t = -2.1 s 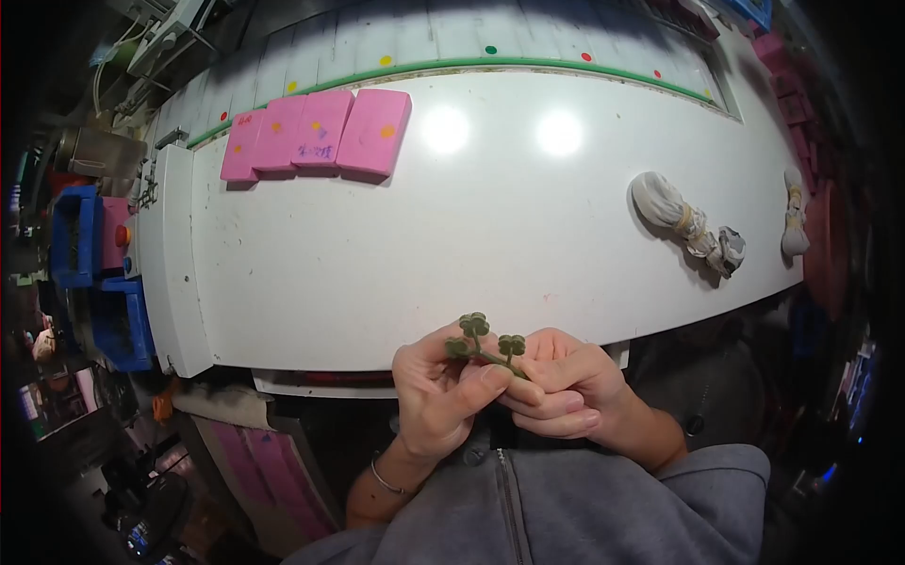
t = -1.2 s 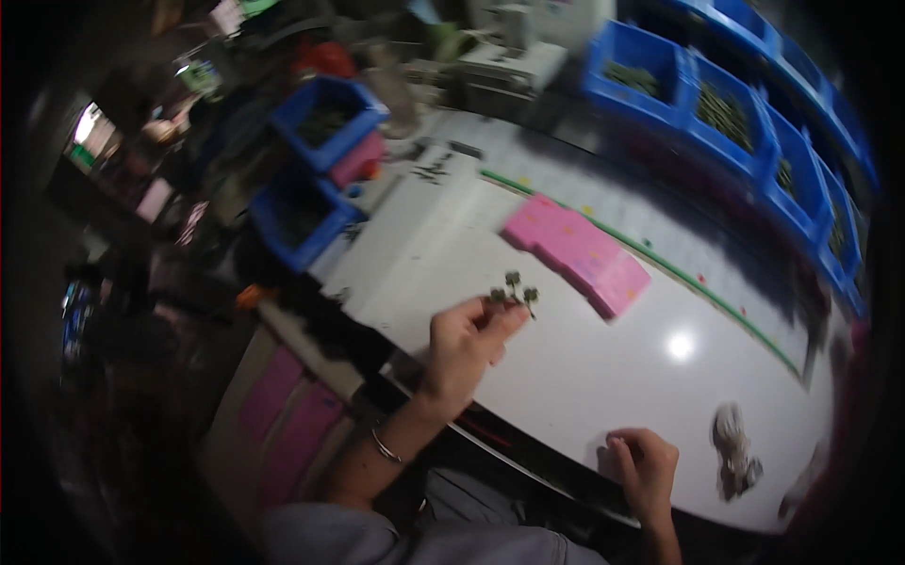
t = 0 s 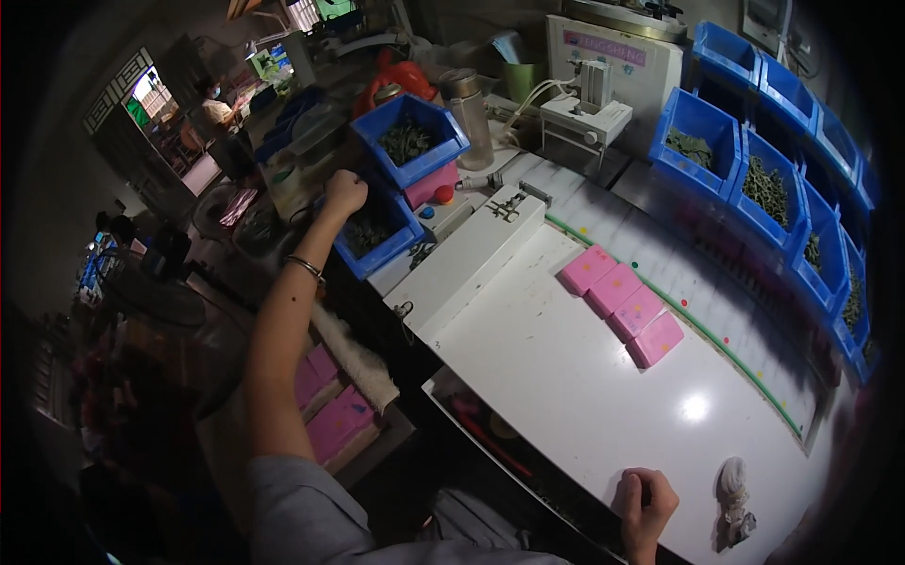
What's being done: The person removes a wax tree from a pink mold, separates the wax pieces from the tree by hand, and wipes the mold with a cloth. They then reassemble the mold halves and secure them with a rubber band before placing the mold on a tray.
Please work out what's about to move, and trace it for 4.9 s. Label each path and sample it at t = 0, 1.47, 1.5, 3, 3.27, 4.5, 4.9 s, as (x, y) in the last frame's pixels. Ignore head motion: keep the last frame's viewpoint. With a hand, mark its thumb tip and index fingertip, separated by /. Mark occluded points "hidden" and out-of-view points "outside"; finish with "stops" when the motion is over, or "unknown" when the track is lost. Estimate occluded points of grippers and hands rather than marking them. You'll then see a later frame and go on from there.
left hand: (363, 181)/(358, 189) (344, 199)/(344, 198) (345, 200)/(344, 199) (350, 253)/(358, 236) (353, 248)/(361, 234) (346, 252)/(351, 239) (361, 227)/(352, 217)

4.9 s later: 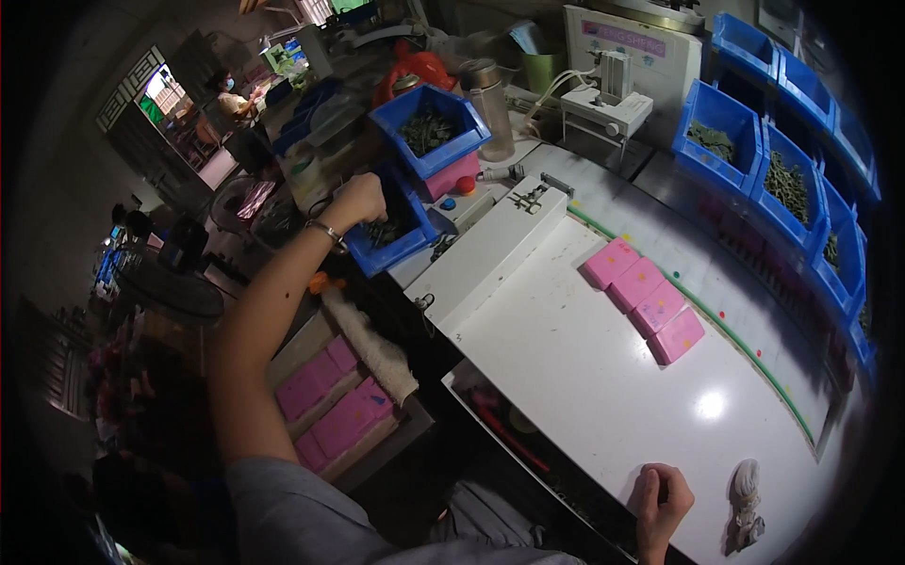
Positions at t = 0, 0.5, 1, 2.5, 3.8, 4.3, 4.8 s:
row of four pink molds: (645, 298) (645, 298) (645, 298) (643, 289) (677, 312) stops
left hand: (379, 217)/(370, 207) (368, 229)/(358, 236) (357, 236)/(336, 203) (627, 299)/(613, 240) (748, 292)/(764, 256) (774, 304)/(779, 276) (808, 391)/(819, 357)
right hand: (656, 469)/(650, 474) outside unknown

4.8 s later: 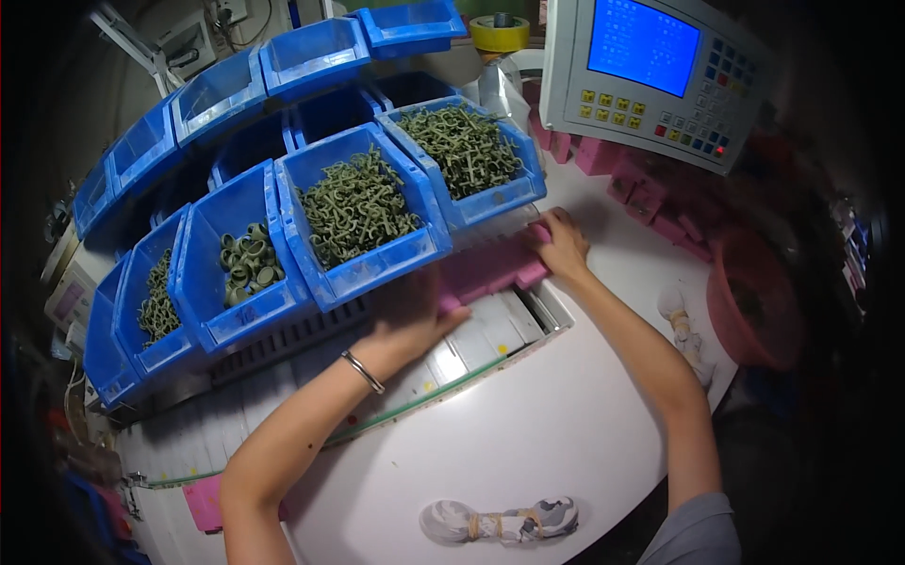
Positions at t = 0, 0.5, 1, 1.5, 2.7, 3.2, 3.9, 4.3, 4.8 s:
row of six pink molds: (481, 271) (490, 401) (442, 410) (433, 413) (426, 421) stops
left hand: (461, 312)/(435, 274) (461, 461)/(436, 392) (414, 463)/(385, 406) (401, 523)/(351, 476) outside outside outside outside outside
right hand: (529, 236)/(537, 219) (540, 414)/(568, 329) (491, 420)/(509, 343) (531, 377)/(540, 322) (531, 357)/(523, 328) (368, 540)/(330, 522) outside outside outside/(338, 564)

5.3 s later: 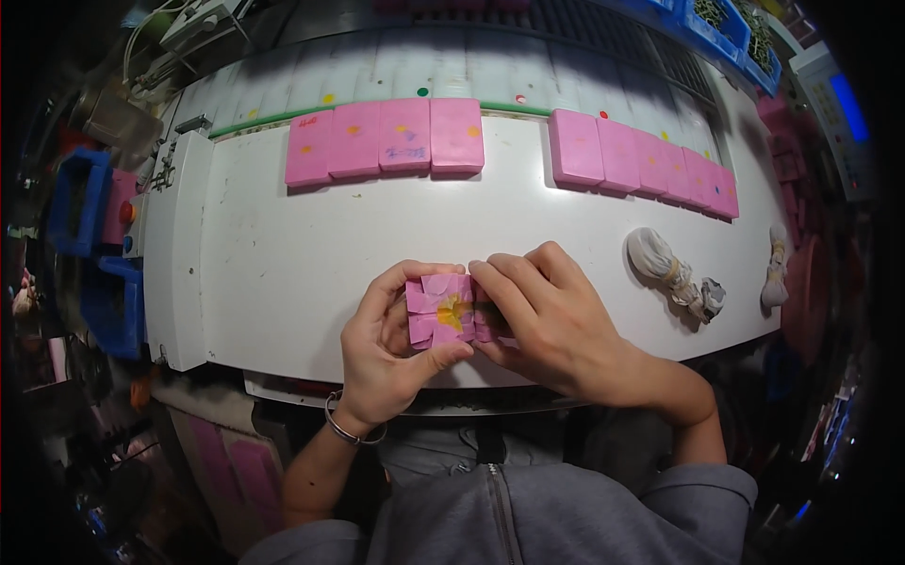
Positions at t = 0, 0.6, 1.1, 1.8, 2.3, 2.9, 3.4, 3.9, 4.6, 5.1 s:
thick pink split mold: (455, 309) (492, 275) stops
green wax ring: (496, 328) (517, 356) (535, 339) (636, 326) (512, 368) (500, 352) (630, 3) hidden hidden hidden
small yellow and pink mold insert: hidden (546, 343) (584, 291) (584, 291) (584, 291) (584, 291) (584, 291) (581, 290) (578, 367) (585, 344)
yellow and pink mold insert: hidden (485, 364) (508, 351) (467, 363) (475, 387) (459, 370) (479, 373) (501, 352) (537, 369) (569, 364)
left hand: (467, 351)/(429, 261) (494, 386)/(504, 327) (520, 368)/(514, 329) (472, 381)/(436, 335) (515, 380)/(523, 349) (505, 352)/(504, 328) (526, 359)/(522, 341) (506, 363)/(513, 321) (538, 381)/(538, 340) (561, 346)/(565, 333)
right hand: (494, 335)/(483, 266) (510, 387)/(527, 330) (560, 344)/(574, 295) (630, 325)/(605, 298) (547, 379)/(563, 345) (539, 378)/(535, 365) (660, 20)/(642, 6) (585, 301)/(588, 280) (583, 367)/(589, 352) (583, 369)/(606, 323)

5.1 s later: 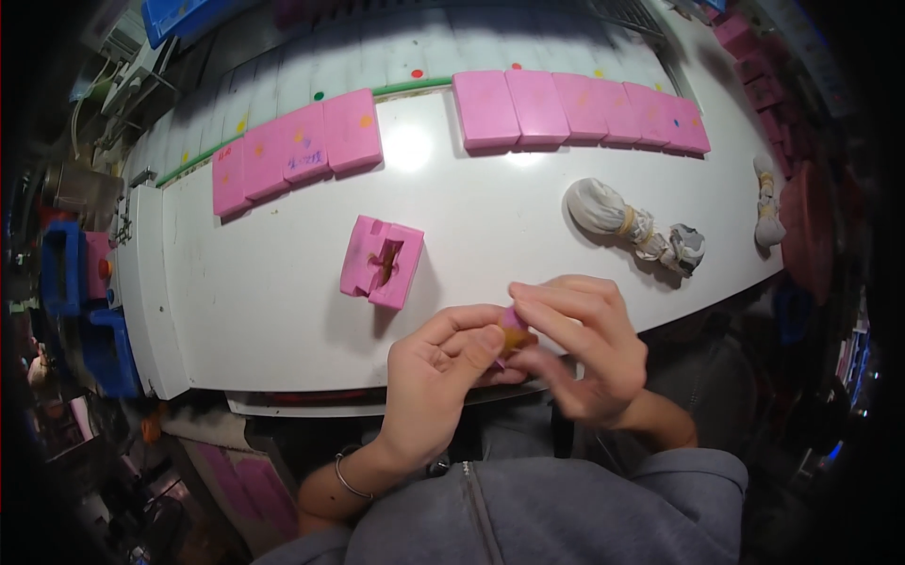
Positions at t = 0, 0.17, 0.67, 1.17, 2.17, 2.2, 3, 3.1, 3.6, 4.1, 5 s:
thick pink split mold: (382, 261) (382, 261) (382, 261) (397, 256) (464, 275) (461, 273) (461, 269) (463, 272) (454, 259) (459, 250) (428, 281)
small yellow and pink mold insert: (513, 323) (516, 307) (611, 190) (604, 201) hidden hidden hidden hidden hidden (544, 238) (506, 246)
yellow and pink mold insert: (505, 347) (513, 336) (601, 213) (595, 222) hidden hidden hidden hidden hidden (546, 267) (495, 261)
large tied white cloth pouch: (633, 226) (633, 226) (633, 226) (633, 226) (633, 226) (633, 226) (531, 258) (531, 245) (518, 246) (614, 191) (649, 192)
left hand: (491, 328)/(503, 312) (499, 308)/(517, 293) (412, 347)/(436, 323) (394, 278)/(360, 224) (460, 305)/(433, 249) (463, 311)/(445, 257) (484, 338)/(439, 208) (486, 336)/(441, 206) (486, 324)/(429, 190) (486, 299)/(438, 187) (445, 314)/(418, 242)
right hand: (529, 349)/(528, 297) (514, 343)/(529, 276) (590, 227)/(610, 180) (593, 227)/(615, 182) (486, 207)/(471, 189) (486, 204)/(472, 189) (532, 304)/(476, 279) (535, 290)/(479, 255) (513, 301)/(458, 268) (606, 219)/(570, 176) (488, 284)/(508, 204)

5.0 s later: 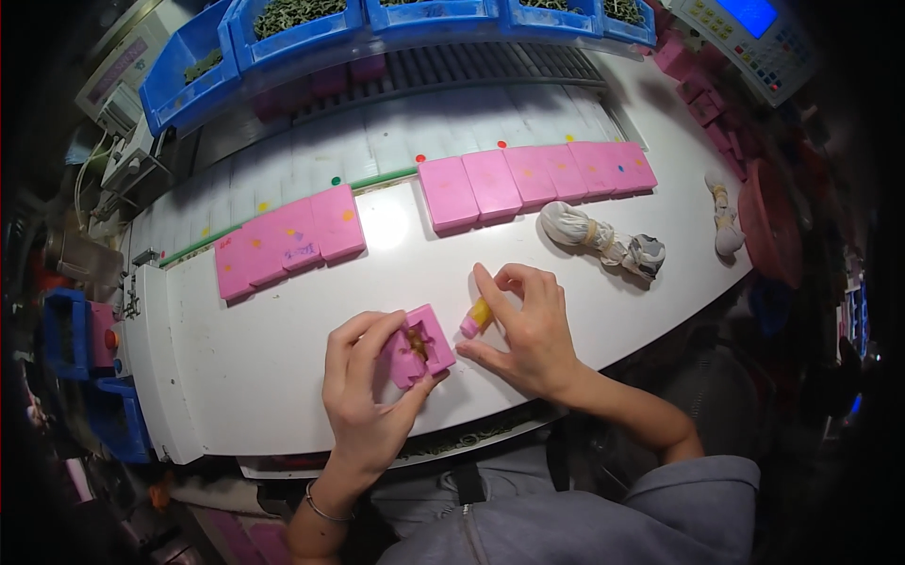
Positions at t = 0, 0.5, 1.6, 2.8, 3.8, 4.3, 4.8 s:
thick pink split mold: (417, 346) (404, 350) (405, 346) (409, 342) (327, 354) (159, 200) (163, 197)
small yellow and pink mold insert: (482, 308) (459, 293) (421, 329) hidden hidden hidden hidden
yellow and pink mold insert: (472, 323) (464, 314) (408, 352) hidden hidden hidden hidden
left hand: (435, 373)/(405, 315) (424, 378)/(380, 315) (422, 382)/(379, 302) (418, 366)/(402, 314) (327, 357)/(340, 318) (158, 202)/(165, 210) (171, 211)/(149, 210)
right hand: (471, 343)/(478, 272) (481, 341)/(459, 269) (440, 371)/(397, 274) (437, 355)/(408, 311) (746, 74)/(745, 56) (769, 91)/(770, 61) unknown

